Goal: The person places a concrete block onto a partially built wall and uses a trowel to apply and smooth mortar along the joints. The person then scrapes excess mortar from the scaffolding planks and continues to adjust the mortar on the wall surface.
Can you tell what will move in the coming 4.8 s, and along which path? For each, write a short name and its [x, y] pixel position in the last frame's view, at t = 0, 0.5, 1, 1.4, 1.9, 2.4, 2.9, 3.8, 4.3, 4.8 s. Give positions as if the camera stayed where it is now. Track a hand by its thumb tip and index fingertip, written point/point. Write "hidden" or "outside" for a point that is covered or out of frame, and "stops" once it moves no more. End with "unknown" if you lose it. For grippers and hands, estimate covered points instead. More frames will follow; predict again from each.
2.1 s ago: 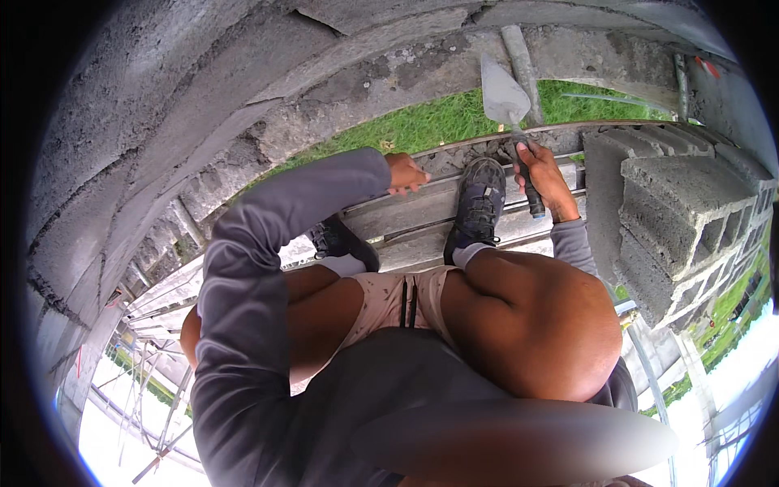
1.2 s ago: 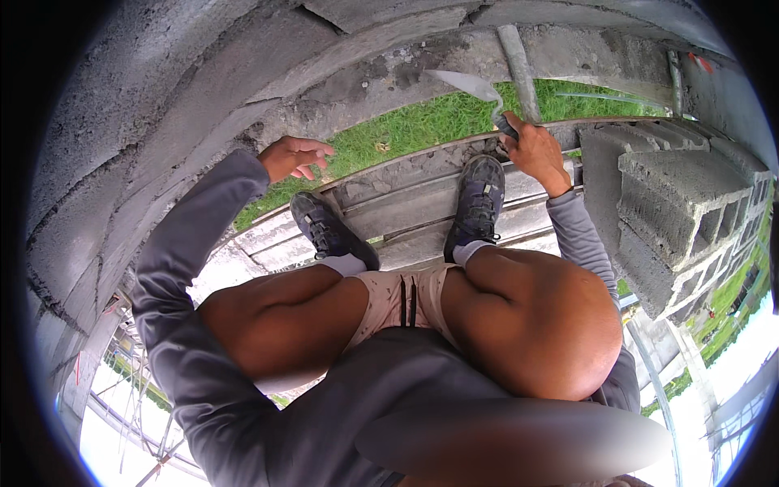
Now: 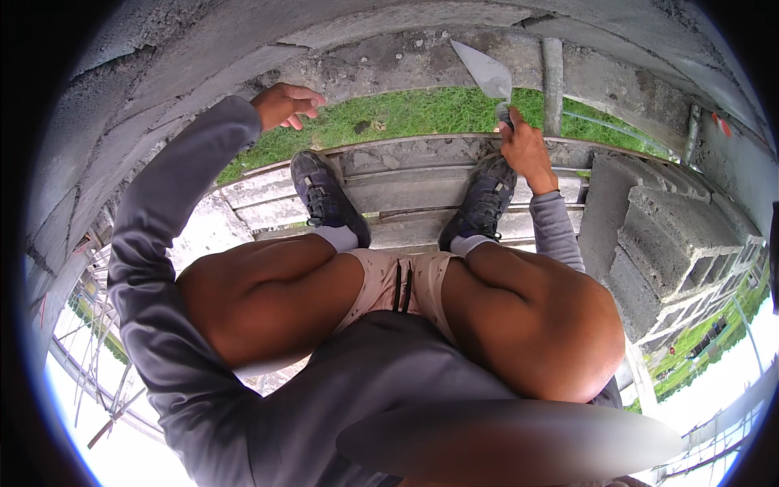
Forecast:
pointed steel trowel with dark handle: [500, 94] [500, 109] [501, 107] [487, 105] [490, 97] [463, 124] [509, 85] [468, 58] [469, 55] [490, 92]
left hand: [314, 100]/[321, 99] [320, 94]/[328, 94] [327, 95]/[334, 96] [301, 98]/[312, 93] [308, 90]/[318, 87] [318, 87]/[329, 86] [310, 89]/[321, 87] [309, 101]/[319, 98] [281, 116]/[287, 114] [286, 124]/[296, 119]
right hand: [504, 129]/[513, 112] [510, 127]/[514, 115] [515, 128]/[521, 116] [502, 118]/[505, 116] [499, 123]/[503, 114] [475, 149]/[479, 134] [514, 117]/[521, 100] [487, 90]/[488, 70] [486, 92]/[486, 68] [508, 115]/[509, 110]

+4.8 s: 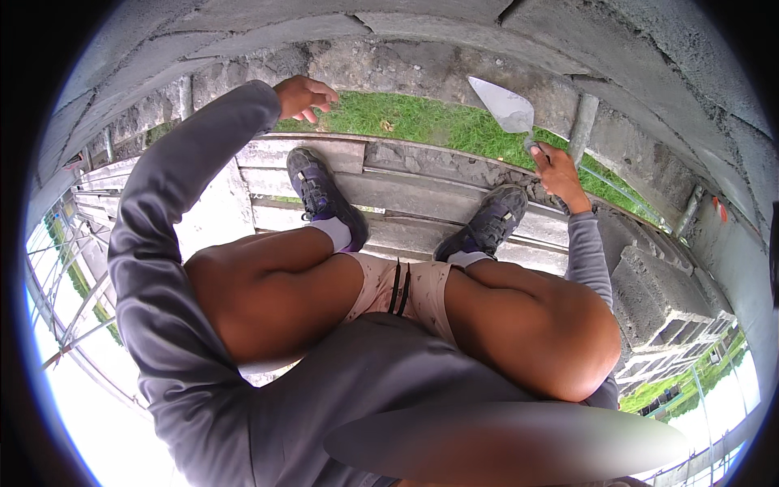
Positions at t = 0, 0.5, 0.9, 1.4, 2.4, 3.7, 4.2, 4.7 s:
pointed steel trowel with dark handle: [522, 127] [493, 107] [507, 134] [471, 127] [487, 125] [500, 126] [484, 106] [464, 62]
left hand: [327, 97]/[336, 96] [330, 113]/[339, 113] [301, 107]/[309, 105] [329, 94]/[336, 94] [324, 104]/[333, 105] [399, 128]/[404, 122] [306, 110]/[316, 102] [297, 151]/[303, 143]
right hand: [533, 152]/[533, 148] [497, 135]/[503, 129] [514, 150]/[516, 158] [490, 163]/[495, 146] [492, 154]/[489, 152] [504, 139]/[508, 154] [499, 144]/[500, 125] [477, 102]/[479, 81]

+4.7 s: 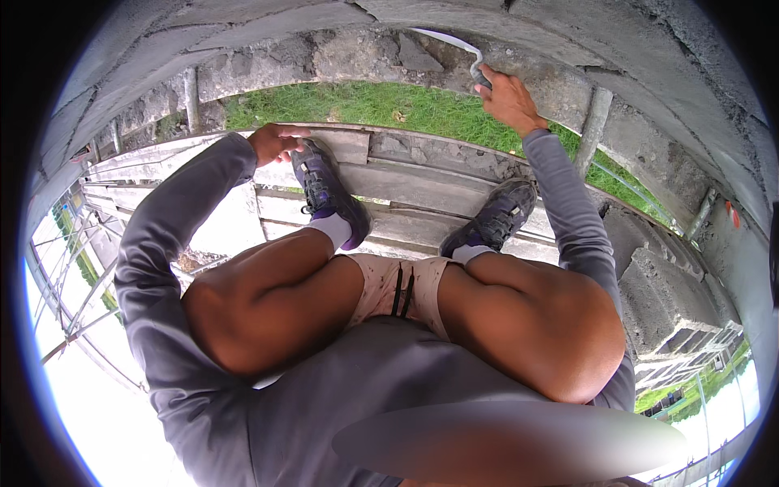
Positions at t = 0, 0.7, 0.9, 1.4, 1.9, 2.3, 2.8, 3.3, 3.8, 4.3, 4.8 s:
pointed steel trowel with dark handle: [472, 51] [514, 77] [531, 63] [488, 80] [461, 28] [416, 51] [415, 108] [347, 51] [366, 54] [366, 81] [368, 83]
left hand: [300, 141]/[307, 133] [317, 133]/[328, 127] [333, 116]/[344, 109] [321, 125]/[332, 118] [300, 140]/[300, 154] [342, 154]/[342, 180] stops
right hand: [487, 92]/[488, 71] [527, 115]/[524, 92] [539, 103]/[538, 79] [495, 122]/[498, 98] [506, 85]/[497, 57] [430, 90]/[428, 63] [434, 127]/[428, 104] [357, 57]/[365, 57] [390, 68]/[383, 51] [383, 83]/[387, 90] [382, 86]/[388, 93]

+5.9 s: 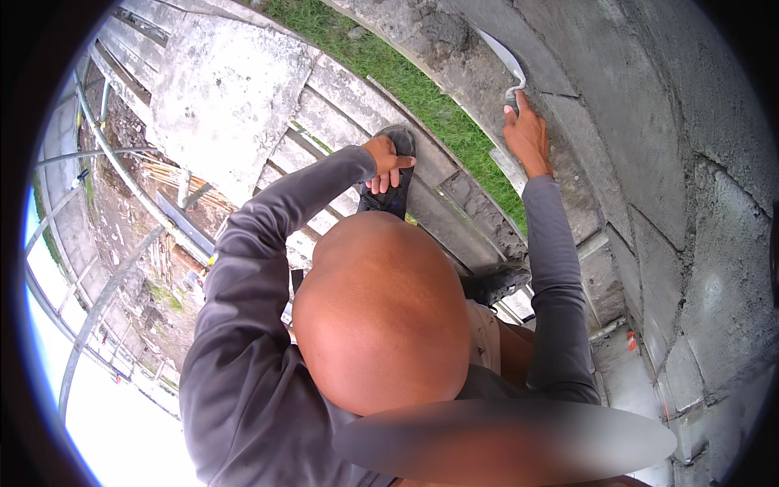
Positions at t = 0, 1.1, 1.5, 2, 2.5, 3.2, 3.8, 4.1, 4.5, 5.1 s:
pointed steel trowel with dark handle: [519, 77] [445, 48] [460, 38] [450, 19] [429, 1] [388, 10] [339, 10] outside outside [238, 35]
left hand: [416, 163]/[391, 182] [419, 162]/[397, 183] [422, 166]/[404, 191] [419, 168]/[403, 194] [421, 167]/[405, 192] [421, 166]/[406, 190] [421, 164]/[405, 188] [422, 164]/[406, 188] [396, 132]/[407, 147] [294, 135]/[301, 130]
right hand: [502, 113]/[512, 95] [439, 83]/[449, 66] [449, 69]/[462, 55] [435, 55]/[453, 41] [413, 39]/[430, 23] [395, 26]/[404, 17] [350, 31]/[357, 18] [342, 9]/outside [340, 30]/[342, 0] [281, 52]/[259, 31]

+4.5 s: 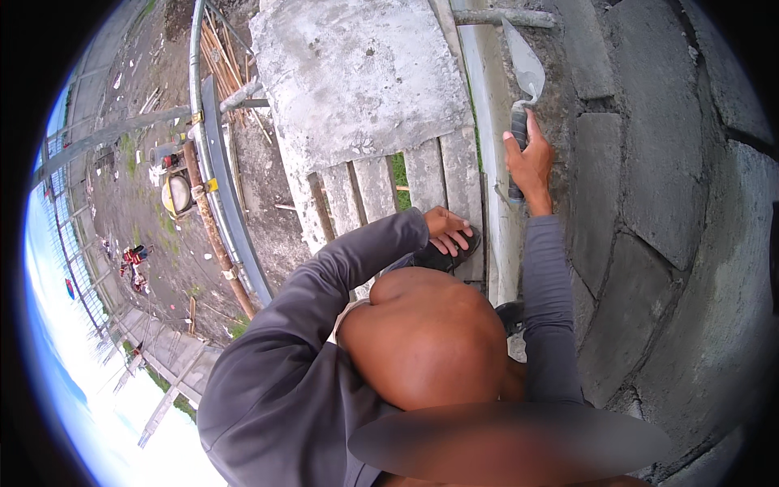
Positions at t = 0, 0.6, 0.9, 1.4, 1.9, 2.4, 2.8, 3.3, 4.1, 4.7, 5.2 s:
pointed steel trowel with dark handle: [529, 93] [444, 49] [439, 67] [470, 22] [540, 92] [572, 64] [558, 83] [577, 95] [523, 76] hidden [311, 3]
square mortar-stained board: [363, 75] [354, 65] [353, 64] [361, 68] [366, 57] [345, 61] [304, 2] outside [334, 54] [350, 67] [314, 44]
left hand: [464, 222]/[461, 236] [383, 151]/[389, 149] [382, 150]/[388, 149] [390, 156]/[395, 156] [349, 147]/[355, 155] [303, 129]/[306, 126] [199, 1]/outside [259, 5]/outside [298, 131]/[302, 130] [314, 146]/[317, 145] [256, 106]/[254, 109]
right hand: [508, 130]/[528, 106] [459, 104]/[463, 67] [453, 103]/[452, 68] [481, 86]/[489, 56] [546, 132]/[556, 115] [571, 120]/[582, 97] [558, 136]/[564, 111] [567, 139]/[572, 118] [541, 141]/[554, 109] outside [341, 3]/outside

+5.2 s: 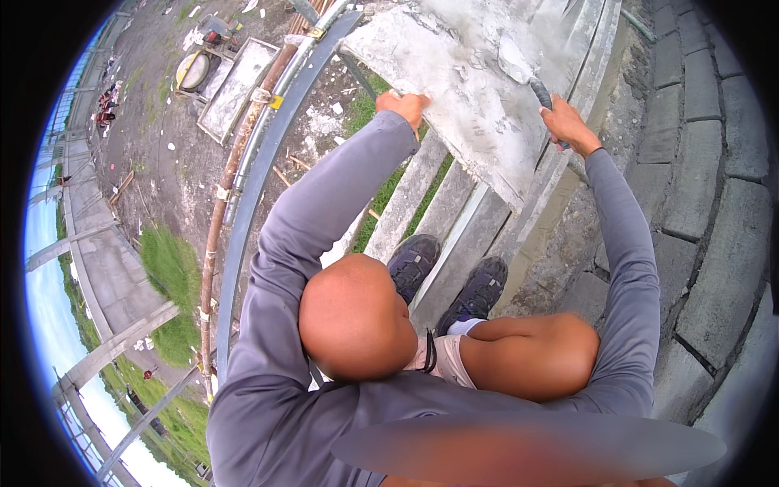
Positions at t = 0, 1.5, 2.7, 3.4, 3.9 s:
pointed steel trowel with dark handle: [526, 75] [506, 98] [566, 102] [574, 83] [618, 167]
square mortar-stained board: [475, 85] [471, 66] [476, 89] [490, 93] [480, 109]
left hand: [422, 97]/[411, 93] [418, 61]/[405, 59] [402, 166]/[407, 166] [424, 135]/[437, 141] [422, 168]/[422, 169]
right hand: [545, 103]/[548, 104] [540, 128]/[545, 122] [559, 136]/[557, 132] [540, 105]/[550, 83] [591, 194]/[603, 191]

